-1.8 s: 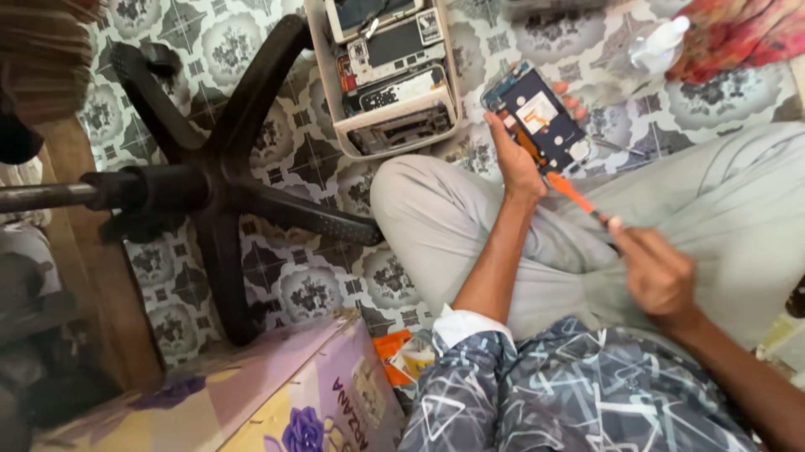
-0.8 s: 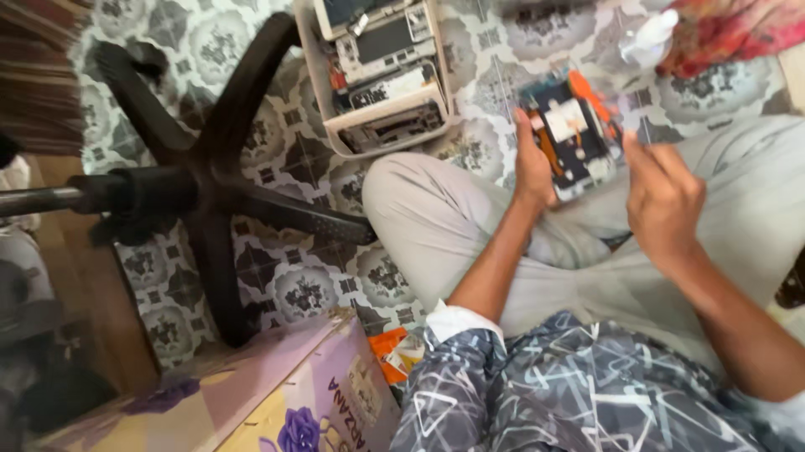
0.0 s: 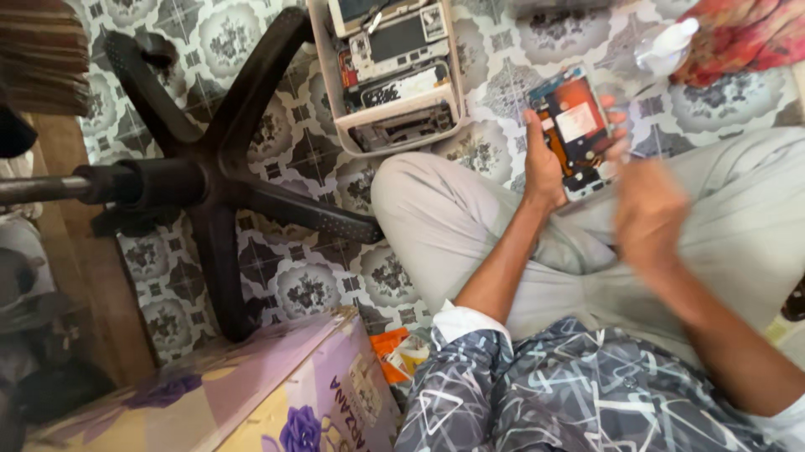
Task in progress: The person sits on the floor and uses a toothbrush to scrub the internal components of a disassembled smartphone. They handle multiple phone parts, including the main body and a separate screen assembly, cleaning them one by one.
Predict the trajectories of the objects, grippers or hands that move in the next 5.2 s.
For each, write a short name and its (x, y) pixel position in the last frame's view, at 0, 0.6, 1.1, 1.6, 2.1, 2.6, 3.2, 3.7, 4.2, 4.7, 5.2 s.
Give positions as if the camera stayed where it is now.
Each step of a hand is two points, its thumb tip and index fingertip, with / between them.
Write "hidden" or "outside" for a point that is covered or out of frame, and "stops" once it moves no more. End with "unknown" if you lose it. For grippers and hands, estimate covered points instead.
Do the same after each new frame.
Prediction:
orange and black toothbrush: (609, 138) (566, 148) (565, 148) (571, 149) (581, 138) (578, 165) (592, 184) (613, 207) (619, 211) (621, 206) (628, 202)
dark phone screen assembly with orange flex cable: (572, 133) (575, 128) (573, 132) (572, 136) (575, 140) (573, 134) (569, 126) (556, 124) (555, 122) (552, 121) (547, 122)
left hand: (521, 116)/(598, 105) (525, 116)/(603, 108) (522, 114)/(602, 109) (522, 118)/(601, 112) (530, 114)/(599, 105) (524, 110)/(595, 96) (516, 111)/(591, 101) (504, 109)/(570, 90) (498, 113)/(562, 91) (494, 116)/(558, 93) (489, 120)/(554, 90)
right hand: (629, 172)/(619, 153) (615, 171)/(604, 158) (609, 167)/(601, 156) (609, 169)/(601, 149) (612, 173)/(599, 150) (613, 194)/(599, 164) (623, 217)/(608, 192) (641, 252)/(625, 222) (644, 246)/(630, 223) (645, 248)/(631, 226) (653, 225)/(645, 203)

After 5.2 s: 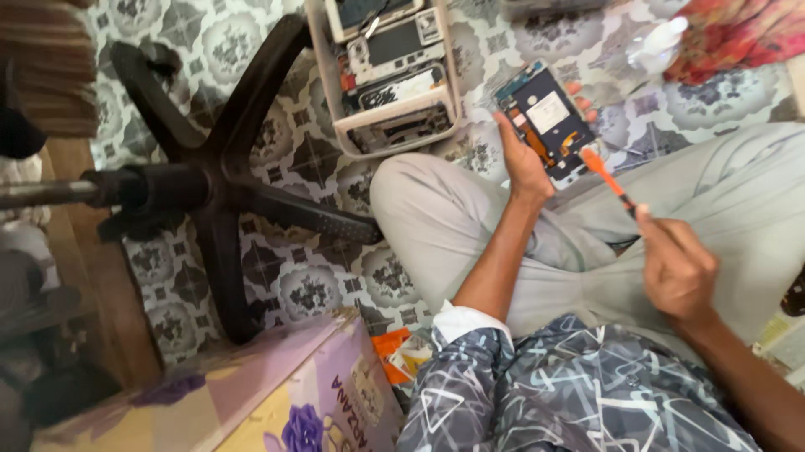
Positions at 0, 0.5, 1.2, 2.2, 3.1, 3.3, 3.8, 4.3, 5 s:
orange and black toothbrush: (626, 201) (622, 152) (590, 134) (568, 150) (604, 207) (588, 167) (572, 144) (573, 168) (624, 193)
dark phone screen assembly with orange flex cable: (546, 122) (560, 125) (576, 132) (574, 136) (564, 124) (566, 127) (569, 125) (566, 128) (550, 113)
left hand: (489, 119)/(552, 90) (507, 116)/(582, 101) (525, 116)/(601, 112) (520, 117)/(603, 111) (507, 115)/(575, 99) (509, 113)/(578, 94) (514, 110)/(584, 92) (510, 107)/(583, 93) (495, 113)/(557, 86)
right hand: (652, 224)/(643, 201) (651, 187)/(641, 168) (631, 164)/(620, 146) (621, 171)/(605, 155) (626, 237)/(612, 210) (621, 212)/(606, 183) (608, 180)/(593, 155) (610, 203)/(594, 177) (644, 247)/(629, 225)

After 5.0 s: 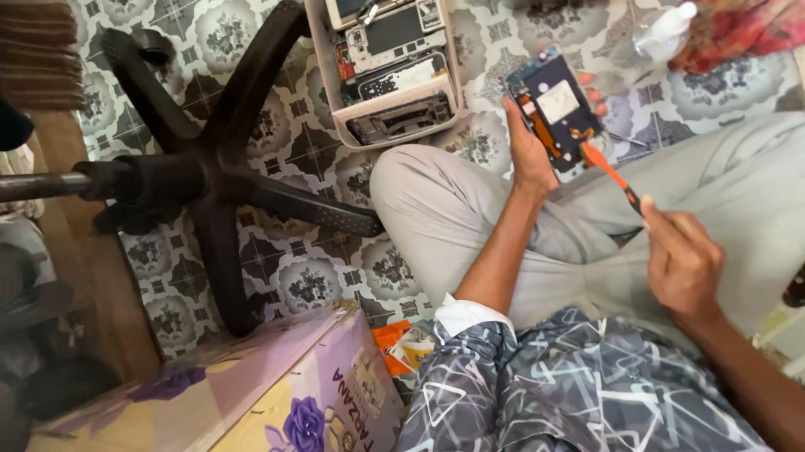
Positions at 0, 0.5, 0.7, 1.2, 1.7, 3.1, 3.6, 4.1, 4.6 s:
orange and black toothbrush: (629, 191) (640, 185) (630, 206) (633, 169) (627, 129) (565, 143) (569, 157) (589, 193) (638, 198)
dark phone screen assembly with orange flex cable: (555, 109) (550, 118) (545, 122) (553, 121) (575, 138) (574, 131) (570, 137) (566, 125) (552, 121)
left hand: (499, 109)/(562, 82) (494, 115)/(562, 89) (492, 116)/(548, 82) (497, 115)/(571, 92) (519, 114)/(594, 102) (521, 112)/(604, 105) (513, 119)/(587, 89) (495, 114)/(570, 77) (507, 108)/(564, 90)
right hand: (648, 245)/(633, 223) (652, 230)/(639, 215) (653, 239)/(639, 216) (657, 199)/(648, 178) (656, 164)/(647, 143) (605, 163)/(592, 137) (611, 186)/(593, 155) (620, 227)/(604, 198) (656, 244)/(640, 220)

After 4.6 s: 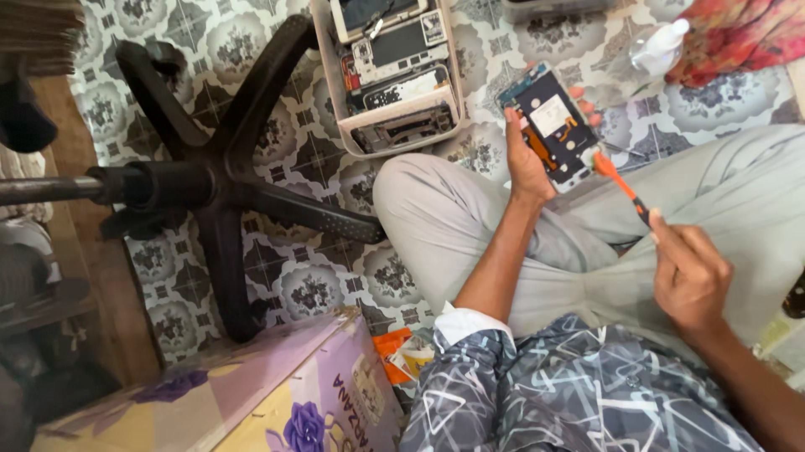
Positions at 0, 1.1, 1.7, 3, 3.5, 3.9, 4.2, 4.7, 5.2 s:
orange and black toothbrush: (635, 201) (644, 180) (565, 155) (624, 140) (625, 119) (618, 124) (640, 188) (642, 203) (597, 222)
dark phone screen assembly with orange flex cable: (550, 126) (574, 136) (573, 136) (576, 141) (578, 137) (570, 136) (570, 137) (562, 133) (555, 125)
left hand: (505, 114)/(561, 95) (520, 117)/(586, 93) (517, 122)/(584, 100) (525, 118)/(587, 107) (523, 118)/(591, 108) (511, 119)/(580, 104) (508, 119)/(588, 106) (500, 121)/(574, 102) (496, 119)/(563, 94)
right hand: (654, 246)/(637, 223) (663, 206)/(655, 185) (613, 172)/(601, 151) (633, 175)/(625, 155) (643, 156)/(633, 137) (642, 162)/(636, 146) (660, 219)/(654, 199) (664, 241)/(656, 218) (640, 247)/(625, 225)

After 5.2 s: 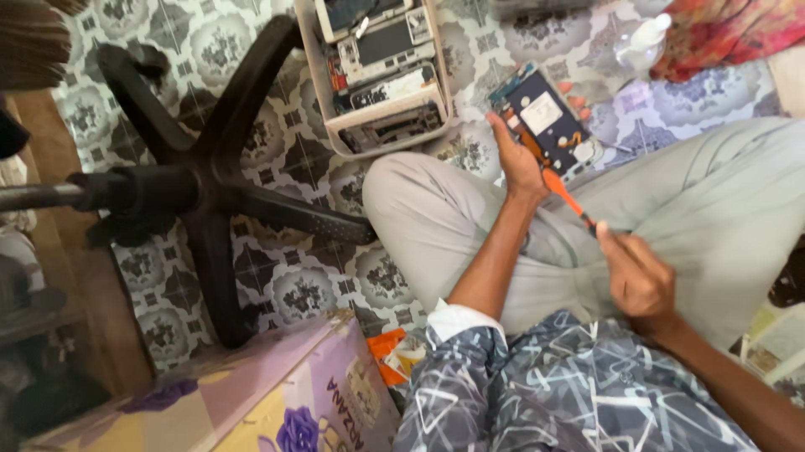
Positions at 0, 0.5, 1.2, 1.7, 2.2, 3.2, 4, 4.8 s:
orange and black toothbrush: (586, 218) (629, 155) (568, 133) (585, 114) (579, 118) (640, 50) (669, 149) outside
dark phone screen assembly with orange flex cable: (543, 123) (555, 132) (575, 138) (593, 145) (593, 143) (600, 147) (614, 152) outside
left hand: (485, 118)/(552, 91) (497, 119)/(564, 100) (522, 119)/(589, 108) (545, 120)/(590, 116) (546, 120)/(586, 121) (557, 119)/(599, 124) (567, 116)/(610, 116) (631, 126)/(679, 109)
right hand: (628, 243)/(614, 221) (623, 178)/(637, 178) (587, 152)/(598, 148) (605, 140)/(616, 122) (599, 145)/(611, 128) (609, 106)/(640, 98) (650, 191)/(653, 177) outside

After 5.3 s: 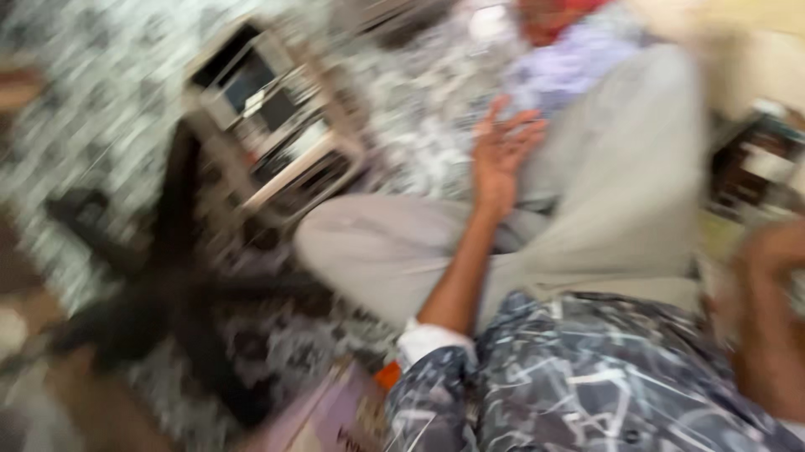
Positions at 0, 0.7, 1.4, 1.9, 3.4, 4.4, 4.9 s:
orange and black toothbrush: (736, 192) (515, 146) (520, 142) (514, 134) (490, 188) (503, 199) (513, 189)
white phone body frame: (279, 108) (279, 108) (292, 102) (256, 88) (450, 149) (436, 145) (438, 154)
left hand: (490, 123)/(502, 100) (273, 138)/(261, 127) (296, 109)/(250, 118) (249, 118)/(206, 123) (416, 150)/(469, 121) (399, 158)/(441, 120) (404, 160)/(454, 127)
right hand: (775, 198)/(767, 198) (529, 156)/(527, 158) (537, 156)/(534, 157) (526, 150)/(521, 158) (521, 189)/(509, 176) (533, 217)/(518, 198) (540, 210)/(527, 189)

